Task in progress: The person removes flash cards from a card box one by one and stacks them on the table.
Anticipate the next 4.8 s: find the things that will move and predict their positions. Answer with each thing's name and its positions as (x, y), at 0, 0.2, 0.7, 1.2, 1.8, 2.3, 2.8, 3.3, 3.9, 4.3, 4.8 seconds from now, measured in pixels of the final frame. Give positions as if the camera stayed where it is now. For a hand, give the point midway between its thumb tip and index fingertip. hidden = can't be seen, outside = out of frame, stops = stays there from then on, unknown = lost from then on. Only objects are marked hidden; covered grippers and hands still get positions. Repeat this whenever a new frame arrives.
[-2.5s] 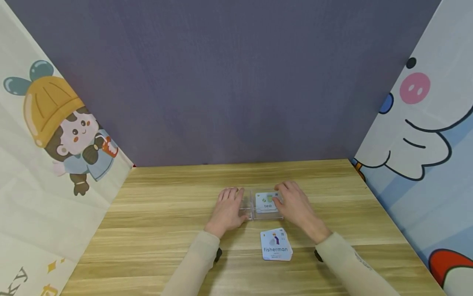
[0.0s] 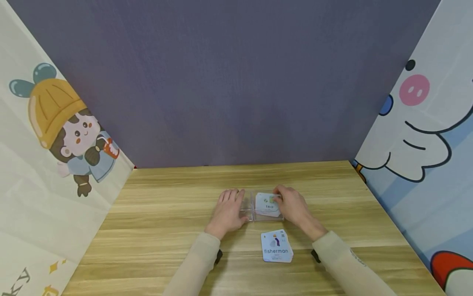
light blue tea flash card: (268, 203) (268, 202) (270, 198) (270, 196) (272, 198) (272, 199) (273, 203) (273, 207) (273, 211) (275, 216) (276, 221)
right hand: (276, 198) (277, 196) (278, 191) (279, 188) (280, 188) (280, 188) (280, 192) (281, 195) (281, 201) (283, 205) (283, 209)

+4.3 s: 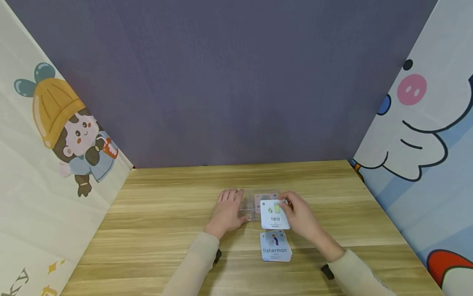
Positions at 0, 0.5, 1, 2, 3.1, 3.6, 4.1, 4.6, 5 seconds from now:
light blue tea flash card: (275, 215) (276, 219) (276, 225) (277, 235) (277, 242) (276, 244) stops
right hand: (282, 204) (283, 208) (283, 213) (283, 223) (282, 231) (281, 233) (281, 234) (281, 234) (281, 226)

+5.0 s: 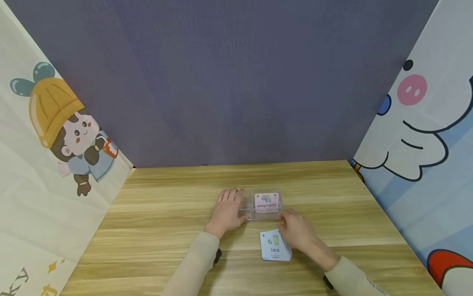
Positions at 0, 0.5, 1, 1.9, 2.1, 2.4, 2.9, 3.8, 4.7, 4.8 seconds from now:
right hand: (281, 226) (281, 218) (280, 212) (278, 202) (277, 200) (277, 196) stops

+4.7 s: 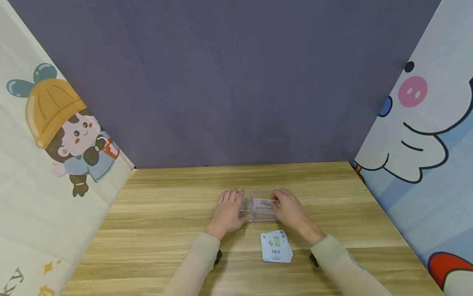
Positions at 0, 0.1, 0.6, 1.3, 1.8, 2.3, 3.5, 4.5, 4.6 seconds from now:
pink elephant flash card: (265, 206) (264, 205) (262, 198) (264, 196) (264, 197) (266, 197) (267, 205) (268, 212) (269, 213)
right hand: (273, 204) (273, 204) (270, 196) (272, 190) (273, 189) (275, 189) (275, 195) (276, 203) (276, 204)

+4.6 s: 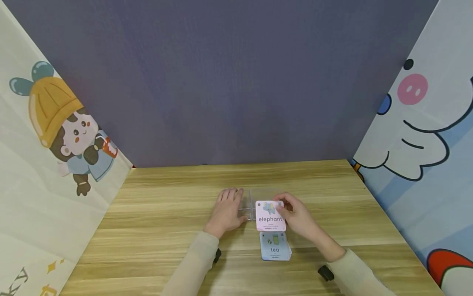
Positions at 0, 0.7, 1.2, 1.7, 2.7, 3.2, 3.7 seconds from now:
pink elephant flash card: (271, 215) (271, 224) (273, 228) (274, 231) (272, 237) (274, 240) (274, 241)
right hand: (277, 206) (277, 214) (279, 218) (280, 221) (277, 226) (278, 230) (279, 233)

